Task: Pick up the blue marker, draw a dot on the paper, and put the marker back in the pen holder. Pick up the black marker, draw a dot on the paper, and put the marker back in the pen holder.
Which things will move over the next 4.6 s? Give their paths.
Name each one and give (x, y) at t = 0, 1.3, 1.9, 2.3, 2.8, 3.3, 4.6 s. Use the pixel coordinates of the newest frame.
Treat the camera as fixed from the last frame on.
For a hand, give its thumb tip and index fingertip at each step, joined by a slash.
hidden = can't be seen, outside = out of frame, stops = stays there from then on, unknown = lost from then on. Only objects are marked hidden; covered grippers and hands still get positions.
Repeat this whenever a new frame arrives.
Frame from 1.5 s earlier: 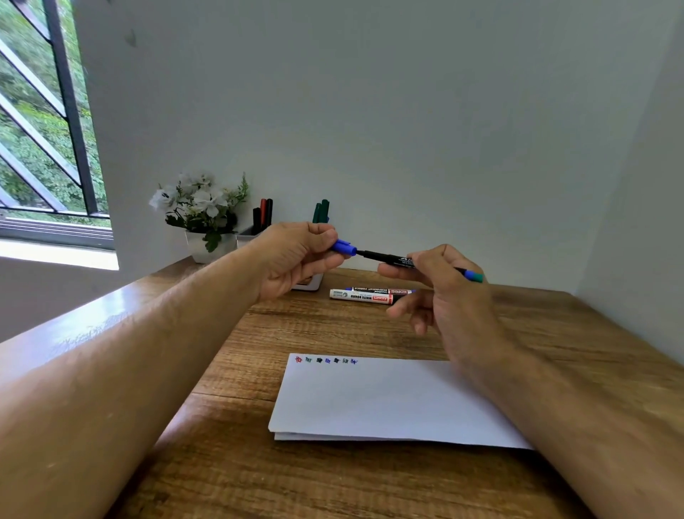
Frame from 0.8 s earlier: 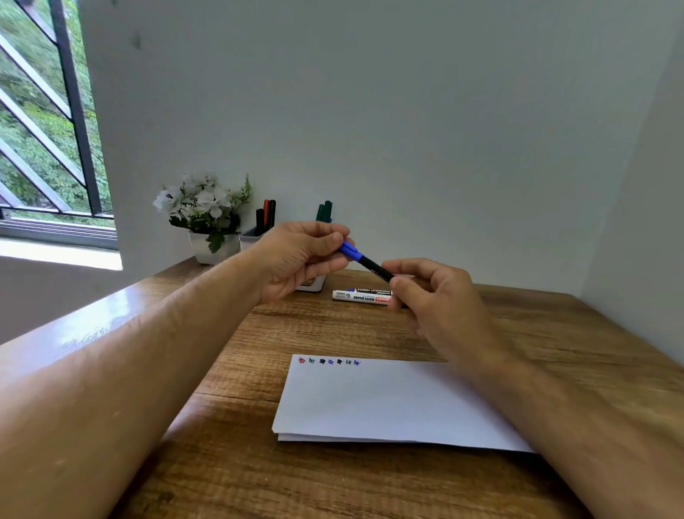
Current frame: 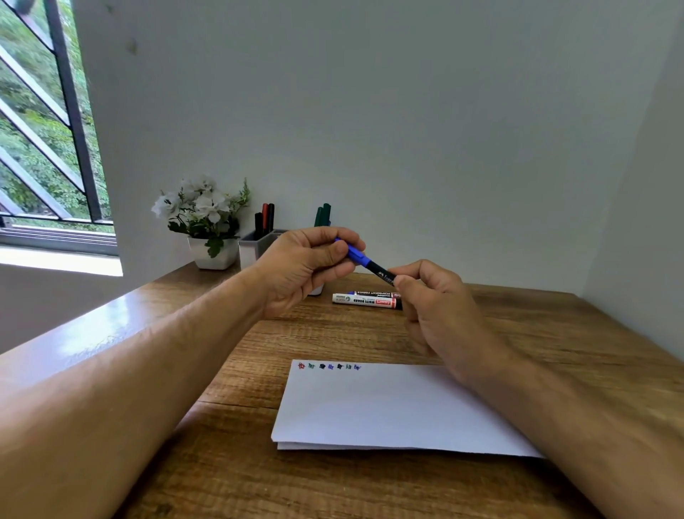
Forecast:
thin black marker with blue cap: (383, 273) (246, 196) (231, 215) (251, 222) (269, 222) stops
white marker with black cap: (373, 302) (373, 302) (373, 302) (373, 302) (373, 302) (362, 301) (413, 264)
left hand: (343, 249)/(356, 239) (252, 194)/(230, 177) (240, 206)/(220, 193) (282, 225)/(268, 203) (304, 243)/(278, 215) (358, 292)/(364, 295) (394, 281)/(411, 289)
right hand: (397, 275)/(388, 282) (374, 307)/(389, 270) (368, 313)/(383, 275) (368, 316)/(379, 278) (365, 319)/(369, 296) (373, 303)/(367, 307) (409, 251)/(394, 263)

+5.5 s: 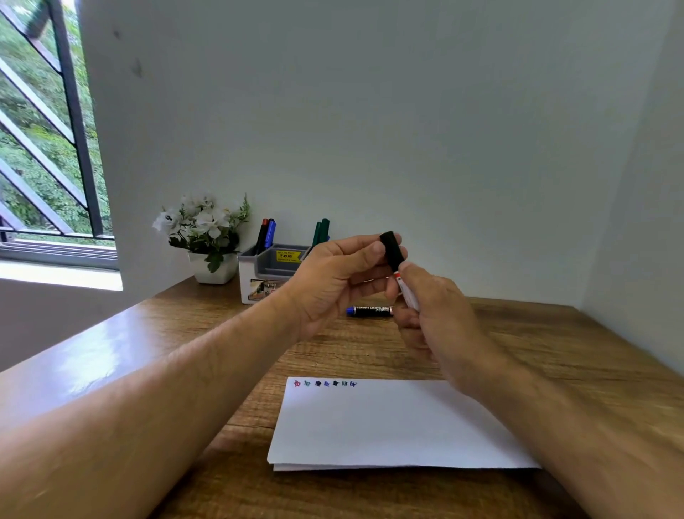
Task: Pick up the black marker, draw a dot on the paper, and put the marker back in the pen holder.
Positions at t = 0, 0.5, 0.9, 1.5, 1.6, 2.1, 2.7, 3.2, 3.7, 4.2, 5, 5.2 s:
white marker with black cap: (404, 285) (394, 285) (394, 283) (411, 300) (410, 306) (404, 319) (412, 328) (407, 329) (403, 332) (405, 331) (434, 305) (453, 295)
folded white paper: (389, 424) (389, 424) (389, 424) (389, 424) (389, 424) (384, 426) (385, 408) stops
left hand: (380, 248)/(395, 241) (369, 239)/(392, 236) (364, 232)/(385, 228) (344, 249)/(360, 255) (345, 285)/(354, 298) (342, 394)/(342, 356) (339, 384)/(342, 365) (338, 386)/(343, 364) (337, 386)/(342, 364) (338, 386)/(343, 364) (351, 357)/(341, 356) (338, 311)/(340, 322)
right hand: (402, 263)/(387, 299) (388, 254)/(384, 299) (387, 251)/(388, 306) (409, 274)/(376, 293) (402, 287)/(372, 273) (399, 307)/(374, 305) (387, 332)/(368, 336) (368, 350)/(386, 355) (368, 354)/(380, 360) (370, 353)/(385, 358) (390, 312)/(408, 323) (406, 295)/(427, 301)

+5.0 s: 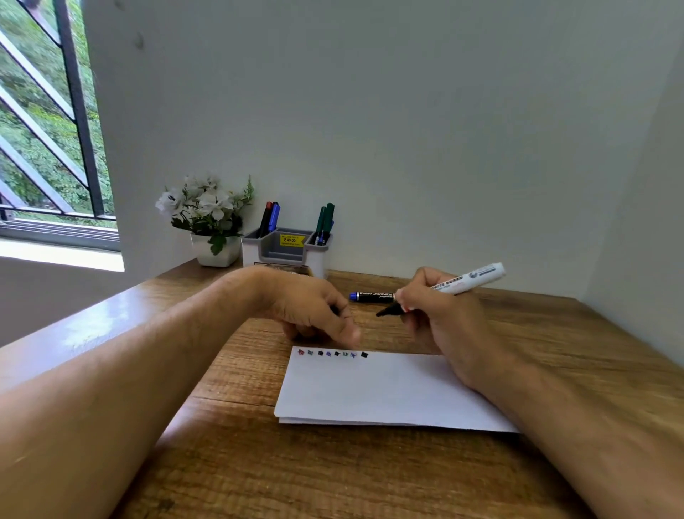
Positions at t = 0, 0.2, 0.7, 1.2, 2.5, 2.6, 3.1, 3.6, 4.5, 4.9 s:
white marker with black cap: (444, 289) (464, 279) (429, 285) (428, 277) (395, 285) (395, 286) (392, 269) (327, 237) (307, 209) (305, 222)
left hand: (356, 340)/(345, 339) (343, 295)/(345, 305) (349, 273)/(363, 275) (344, 247)/(340, 240) (349, 269)/(367, 263) (350, 269)/(368, 263) (369, 251)/(379, 234) (323, 224)/(301, 171) (308, 203)/(305, 164) (300, 202)/(301, 181)
right hand: (397, 296)/(415, 307) (414, 279)/(435, 286) (404, 271)/(400, 278) (422, 261)/(413, 268) (393, 286)/(399, 292) (393, 286)/(398, 293) (396, 270)/(398, 279) (380, 300)/(379, 287) (368, 314)/(372, 309) (367, 318)/(372, 309)

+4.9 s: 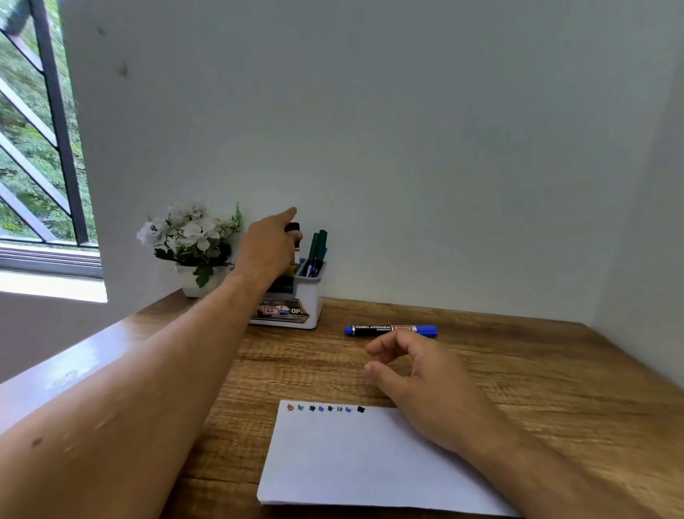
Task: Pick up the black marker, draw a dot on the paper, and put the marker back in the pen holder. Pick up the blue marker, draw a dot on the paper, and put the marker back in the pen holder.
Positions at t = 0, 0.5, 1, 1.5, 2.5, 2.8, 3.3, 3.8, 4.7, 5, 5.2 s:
thick black and silver marker with blue cap: (391, 330) (391, 330) (391, 330) (397, 334) (417, 295) (460, 316) (452, 329) (425, 335) (424, 367) (446, 363) (441, 382)
folded white paper: (376, 457) (376, 457) (376, 457) (376, 457) (376, 457) (376, 457) (376, 457) (376, 457) (376, 457) (386, 452) (384, 443)
left hand: (291, 228)/(291, 206) (292, 226)/(288, 211) (296, 213)/(296, 203) (374, 323)/(372, 311) (394, 316)/(389, 321) (429, 342)/(426, 344) (403, 314)/(410, 316) (379, 275)/(398, 270) (351, 371)/(358, 374) (350, 431)/(348, 385) (349, 424)/(347, 384)
right hand: (364, 362)/(369, 350) (365, 363)/(368, 351) (365, 364)/(366, 353) (369, 364)/(369, 372) (404, 308)/(401, 309) (438, 289)/(436, 310) (425, 304)/(412, 324) (402, 296)/(386, 330) (409, 331)/(386, 319) (394, 308)/(394, 345) (386, 363)/(379, 369)

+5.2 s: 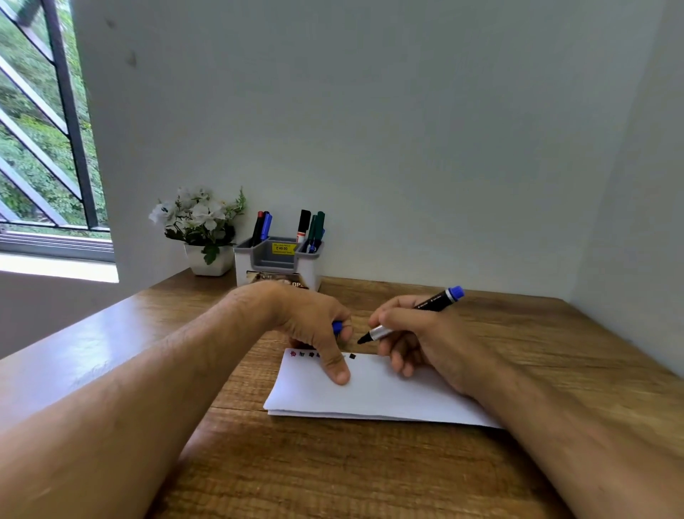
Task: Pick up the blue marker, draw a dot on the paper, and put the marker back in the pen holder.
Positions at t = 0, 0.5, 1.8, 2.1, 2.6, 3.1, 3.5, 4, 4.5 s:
thick black and silver marker with blue cap: (413, 315) (406, 318) (409, 313) (439, 280) (411, 268) (402, 270) (392, 268) (377, 279) (382, 280)
left hand: (343, 375)/(342, 343) (344, 375)/(343, 344) (343, 373)/(341, 342) (343, 294)/(342, 306) (331, 241)/(338, 241) (330, 237)/(342, 234) (341, 248)/(351, 243) (334, 266)/(342, 252) (339, 264)/(348, 248)
right hand: (375, 319)/(369, 325) (371, 339)/(386, 341) (370, 326)/(388, 333) (397, 276)/(406, 276) (421, 261)/(411, 269) (411, 260)/(408, 272) (405, 261)/(404, 271) (390, 276)/(388, 284) (396, 281)/(392, 289)

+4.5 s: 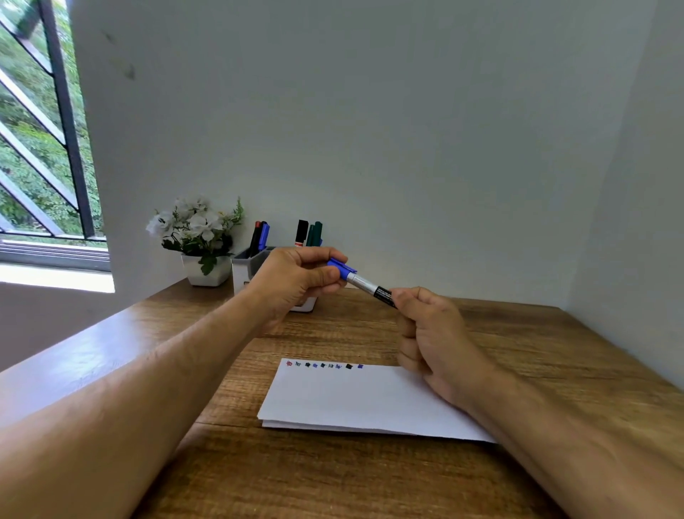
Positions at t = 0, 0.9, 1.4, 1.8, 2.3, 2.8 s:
thick black and silver marker with blue cap: (379, 292) (333, 276) (276, 203) (277, 215) (292, 238) (287, 233)
left hand: (337, 276)/(346, 259) (319, 258)/(313, 225) (267, 193)/(263, 151) (269, 203)/(270, 169) (285, 238)/(296, 215) (284, 238)/(283, 209)
right hand: (394, 293)/(389, 301) (379, 311)/(385, 296) (375, 321)/(372, 316) (373, 323)/(369, 318) (370, 324)/(367, 323) (369, 322)/(366, 323)

